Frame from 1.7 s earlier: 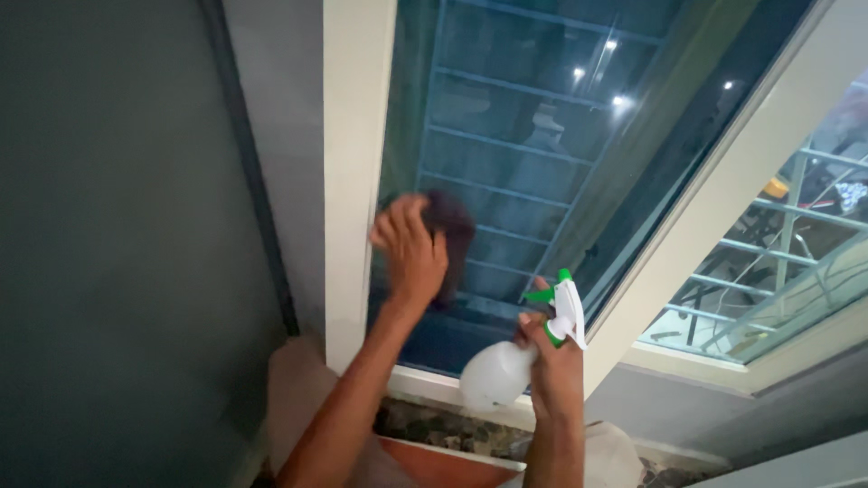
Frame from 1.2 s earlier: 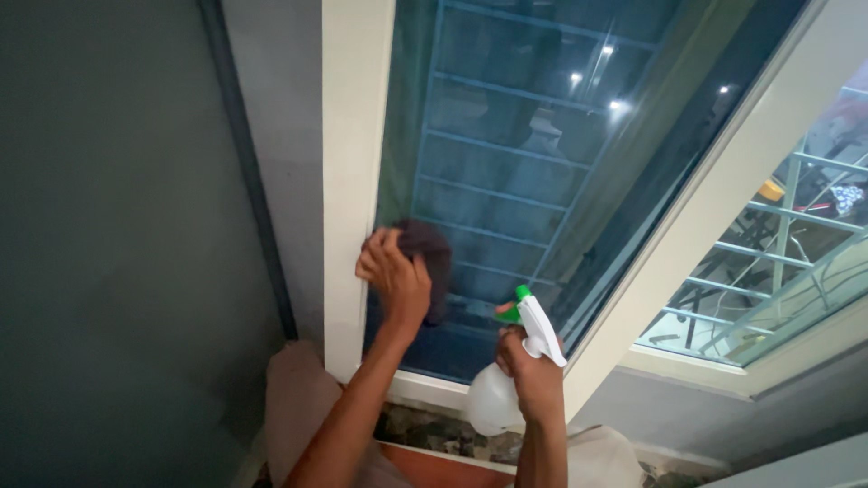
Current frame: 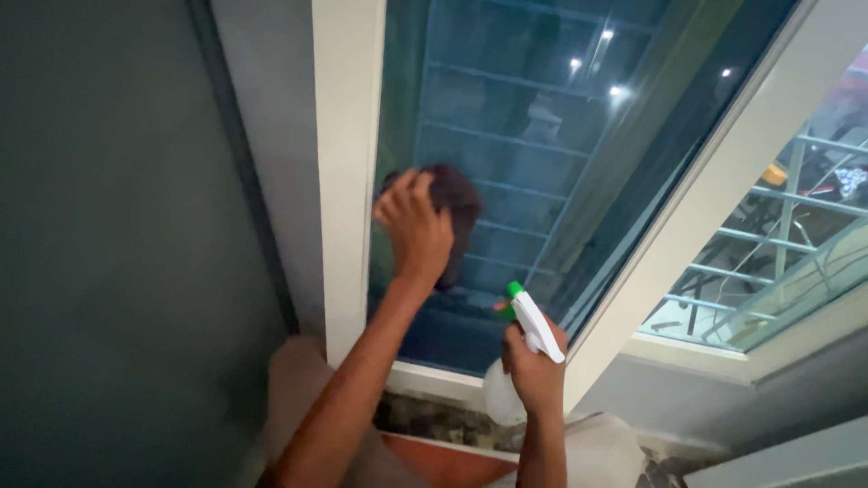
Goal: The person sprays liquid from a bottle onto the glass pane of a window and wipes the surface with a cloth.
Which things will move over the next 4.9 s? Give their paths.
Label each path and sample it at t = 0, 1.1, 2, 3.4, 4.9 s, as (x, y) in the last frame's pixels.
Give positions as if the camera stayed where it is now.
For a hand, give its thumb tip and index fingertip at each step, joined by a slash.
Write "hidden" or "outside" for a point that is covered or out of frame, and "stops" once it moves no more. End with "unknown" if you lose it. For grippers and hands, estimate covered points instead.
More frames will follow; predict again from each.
yellow and dark gray cloth: (439, 217) (470, 222) (450, 237) (486, 215) (429, 209)
left hand: (445, 210)/(428, 177) (478, 218)/(476, 187) (455, 229)/(436, 198) (499, 220)/(507, 188) (429, 202)/(408, 172)
right hand: (508, 328)/(498, 311) (524, 320)/(516, 300) (529, 320)/(520, 300) (521, 318)/(514, 295) (534, 318)/(526, 296)

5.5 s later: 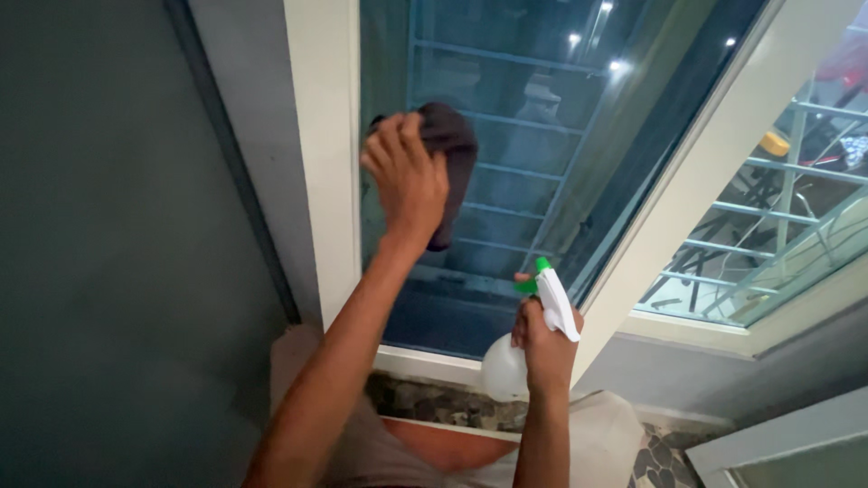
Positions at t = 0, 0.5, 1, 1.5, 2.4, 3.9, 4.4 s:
white spray bottle with green nozzle: (528, 332) (535, 335) (529, 331) (527, 330) (524, 338) (503, 287) (457, 300)
yellow and dark gray cloth: (437, 163) (435, 190) (436, 218) (460, 254) (452, 221) (523, 265) (487, 273)
left hand: (438, 157)/(416, 122) (439, 183)/(417, 150) (434, 209)/(416, 179) (463, 249)/(463, 228) (453, 208)/(441, 180) (503, 321)/(485, 243) (478, 301)/(432, 247)
right hand: (526, 301)/(517, 279) (533, 303)/(526, 280) (525, 301)/(517, 279) (527, 302)/(519, 282) (520, 306)/(512, 284) (489, 267)/(500, 242) (460, 323)/(462, 253)

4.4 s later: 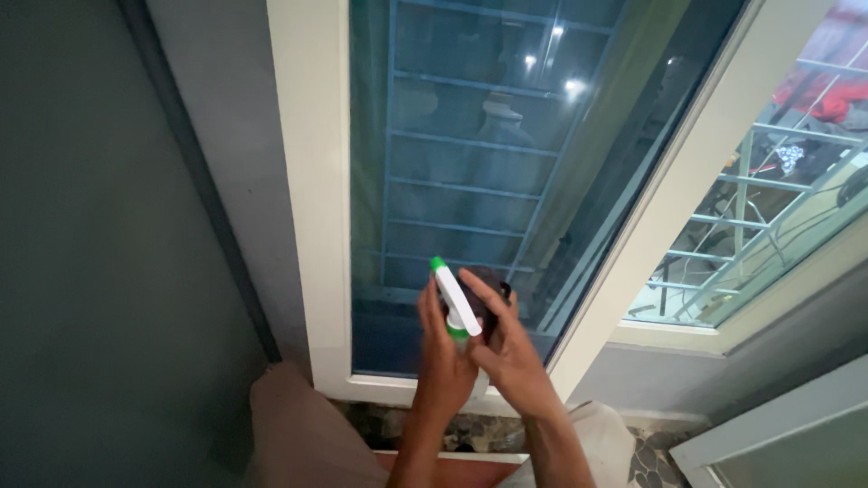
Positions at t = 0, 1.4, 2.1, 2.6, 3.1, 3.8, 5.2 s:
white spray bottle with green nozzle: (460, 325) (466, 365) (450, 356) (457, 360) (453, 348) (462, 341) (460, 340)
yellow and dark gray cloth: (488, 296) (570, 275) (536, 291) (510, 315) (507, 323) (515, 313) (573, 247)
left hand: (480, 324)/(431, 273) (490, 340)/(486, 310) (475, 333)/(468, 298) (481, 336)/(473, 306) (473, 331)/(460, 295) stops
right hand: (466, 348)/(463, 277) (564, 274)/(599, 242) (522, 291)/(548, 258) (520, 319)/(523, 278) (527, 337)/(538, 320) (548, 277)/(552, 273) (572, 248)/(595, 200)

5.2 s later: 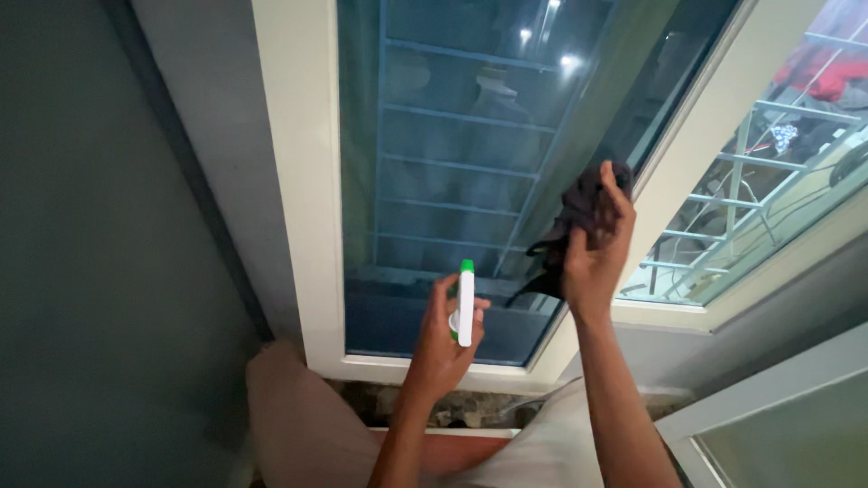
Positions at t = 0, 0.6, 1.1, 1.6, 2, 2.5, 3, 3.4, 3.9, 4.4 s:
white spray bottle with green nozzle: (461, 323) (459, 324) (456, 321) (453, 305) (450, 313) (451, 323) (448, 328) stops
yellow and dark gray cloth: (580, 228) (558, 295) (519, 332) (565, 263) (561, 308) (610, 226) (539, 236) (530, 197) (542, 193) (534, 207)
left hand: (479, 317)/(463, 275) (479, 313)/(459, 276) (474, 311)/(456, 273) (474, 294)/(456, 254) (472, 299)/(454, 261) (471, 310)/(457, 272) (469, 316)/(459, 280) stops
right hand: (579, 229)/(606, 179) (572, 241)/(559, 260) (539, 304)/(532, 298) (637, 251)/(600, 227) (622, 253)/(597, 247) (605, 236)/(600, 213) (518, 237)/(520, 200) (493, 198)/(506, 168) (508, 192)/(520, 167) (505, 203)/(516, 178)

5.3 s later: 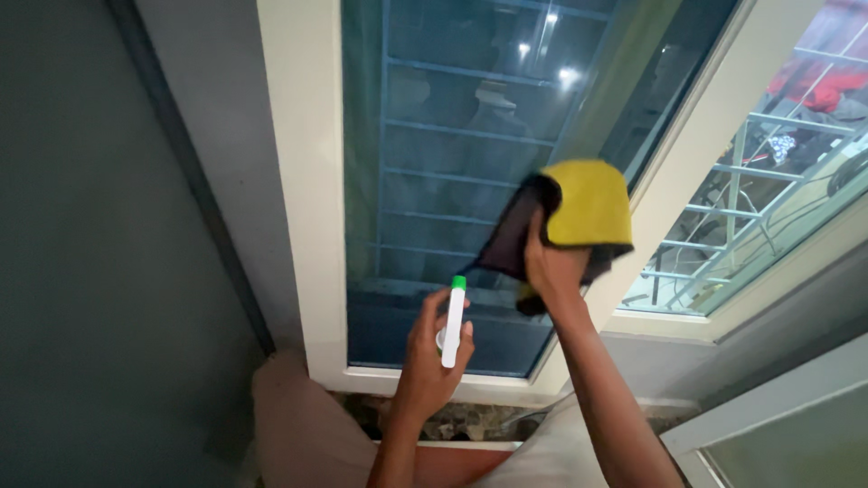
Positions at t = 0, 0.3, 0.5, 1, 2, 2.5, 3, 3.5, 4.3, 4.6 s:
white spray bottle with green nozzle: (449, 340) (448, 337) (446, 340) (443, 337) (437, 334) (437, 335) (437, 337) (436, 338) (433, 333) (431, 331)
yellow and dark gray cloth: (564, 226) (524, 243) (571, 229) (557, 230) (535, 262) (531, 254) (542, 256) (527, 255) (525, 208) (550, 237)
left hand: (470, 326)/(456, 291) (471, 325)/(459, 293) (469, 326)/(456, 293) (466, 322)/(451, 290) (460, 314)/(446, 284) stops
right hand: (534, 211)/(545, 191) (500, 237)/(508, 206) (540, 213)/(556, 192) (530, 217)/(544, 195) (504, 252)/(514, 231) (500, 239)/(518, 217) (505, 239)/(525, 215) (491, 241)/(508, 215) (490, 200)/(510, 178) (508, 226)/(528, 204)

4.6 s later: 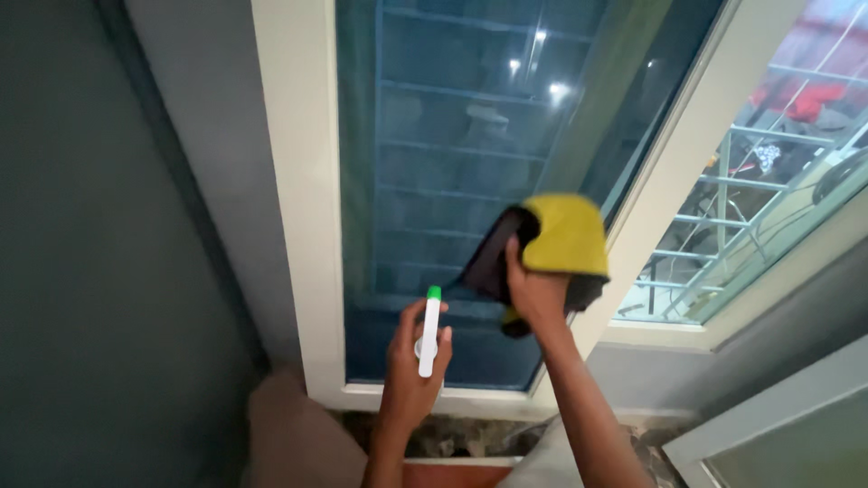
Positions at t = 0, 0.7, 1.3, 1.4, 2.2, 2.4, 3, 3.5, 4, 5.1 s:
yellow and dark gray cloth: (542, 253) (513, 225) (482, 236) (483, 257) (479, 212) (476, 260) (531, 265) (516, 249) (499, 242) (481, 231)
right hand: (502, 243)/(520, 222) (480, 218)/(497, 200) (449, 235)/(460, 208) (455, 251)/(465, 220) (441, 211)/(458, 185) (444, 259)/(458, 229) (495, 251)/(518, 228) (485, 247)/(502, 216) (467, 246)/(481, 216) (448, 232)/(469, 204)

